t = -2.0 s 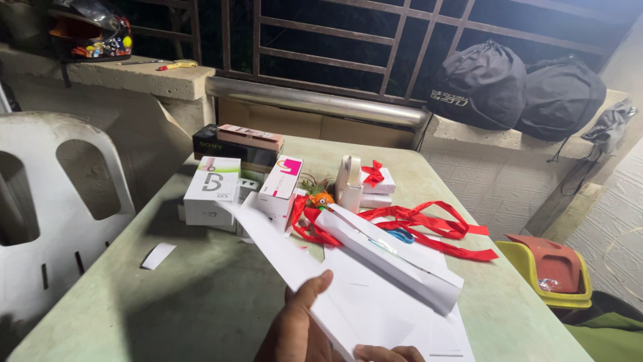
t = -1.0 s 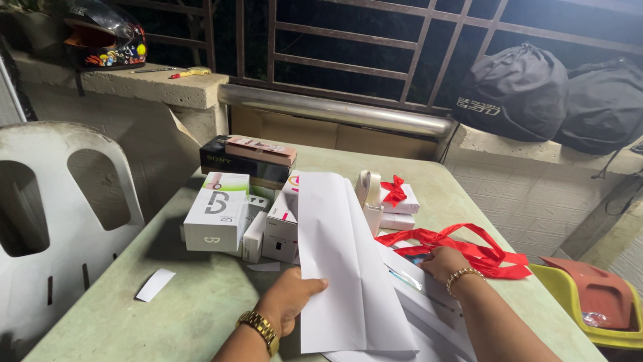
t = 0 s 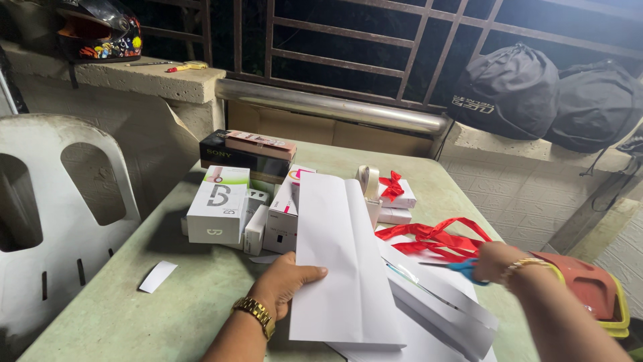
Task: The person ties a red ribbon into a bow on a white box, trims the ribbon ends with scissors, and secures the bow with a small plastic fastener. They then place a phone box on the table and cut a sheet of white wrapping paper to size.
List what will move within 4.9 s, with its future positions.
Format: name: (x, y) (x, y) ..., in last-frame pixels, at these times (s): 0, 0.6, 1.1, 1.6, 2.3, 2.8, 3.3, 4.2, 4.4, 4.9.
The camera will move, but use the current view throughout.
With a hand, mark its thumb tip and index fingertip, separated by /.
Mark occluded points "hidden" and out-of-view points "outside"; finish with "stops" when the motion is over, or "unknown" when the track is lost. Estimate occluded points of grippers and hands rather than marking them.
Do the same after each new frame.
creased white paper sheet: (339, 261) (355, 225) (339, 217) (337, 204) (344, 213) (347, 212) (359, 215) (362, 222) (360, 235) (357, 233)
blue-handled scissors: (457, 266) (417, 253) (440, 261) (360, 350) (354, 330) (356, 326) (362, 324) (365, 301) (364, 328) (363, 316)
left hand: (323, 270)/(317, 265) (316, 251)/(318, 227) (302, 235)/(294, 241) (300, 227)/(297, 226) (305, 233)/(304, 230) (307, 234)/(305, 230) (317, 239)/(314, 235) (322, 244)/(315, 257) (323, 247)/(315, 253) (322, 249)/(317, 248)
right hand: (478, 276)/(491, 274) (400, 254)/(404, 244) (424, 266)/(417, 275) (370, 328)/(366, 352) (354, 336)/(355, 360) (352, 340)/outside (356, 335)/(356, 361) (364, 312)/(358, 344) (384, 310)/(372, 327) (370, 316)/(372, 355)

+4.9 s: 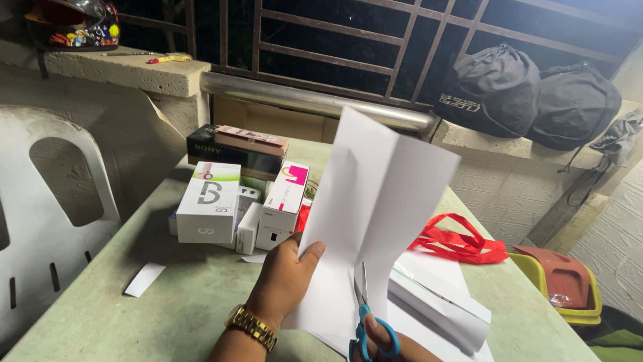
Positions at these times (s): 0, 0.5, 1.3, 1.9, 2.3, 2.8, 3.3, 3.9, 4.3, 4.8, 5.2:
creased white paper sheet: (357, 226) (349, 235) (343, 233) (342, 252) (334, 249) (330, 253) (330, 255) (339, 255) (344, 257) (352, 262) (357, 268)
blue-handled scissors: (364, 310) (362, 286) (359, 283) (358, 278) (350, 284) (353, 283) (355, 279) (364, 272) (368, 271) (375, 268) (383, 265)
left hand: (322, 242)/(315, 242) (320, 245)/(315, 250) (322, 247)/(317, 250) (313, 231)/(302, 222) (302, 227)/(305, 220) (306, 223)/(298, 219) (312, 226)/(304, 226) (324, 236)/(314, 238) (330, 240)/(319, 244) (340, 247)/(334, 242) (346, 254)/(328, 263)
right hand: (367, 310)/(370, 348) (358, 282)/(358, 301) (350, 291)/(359, 330) (351, 293)/(361, 328) (340, 304)/(351, 331) (344, 300)/(363, 328) (353, 300)/(364, 330) (361, 290)/(370, 317) (362, 287)/(368, 314) (370, 281)/(373, 310) (377, 277)/(382, 305)

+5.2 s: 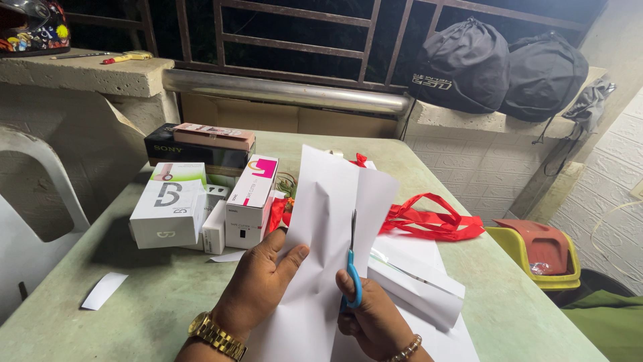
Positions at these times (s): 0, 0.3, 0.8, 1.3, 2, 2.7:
creased white paper sheet: (320, 261) (324, 263) (324, 270) (329, 275) (330, 278) (313, 279)
blue-handled scissors: (351, 255) (360, 256) (367, 254) (374, 251) (381, 245) (438, 222)
left hand: (307, 249)/(290, 260) (311, 256)/(293, 265) (316, 264)/(303, 264) (321, 269)/(317, 267) (318, 276)/(313, 274) (307, 258)/(310, 263)
right hand: (345, 268)/(353, 296) (354, 265)/(357, 289) (361, 257)/(347, 278) (368, 251)/(353, 273) (376, 249)/(362, 274) (415, 243)/(436, 256)

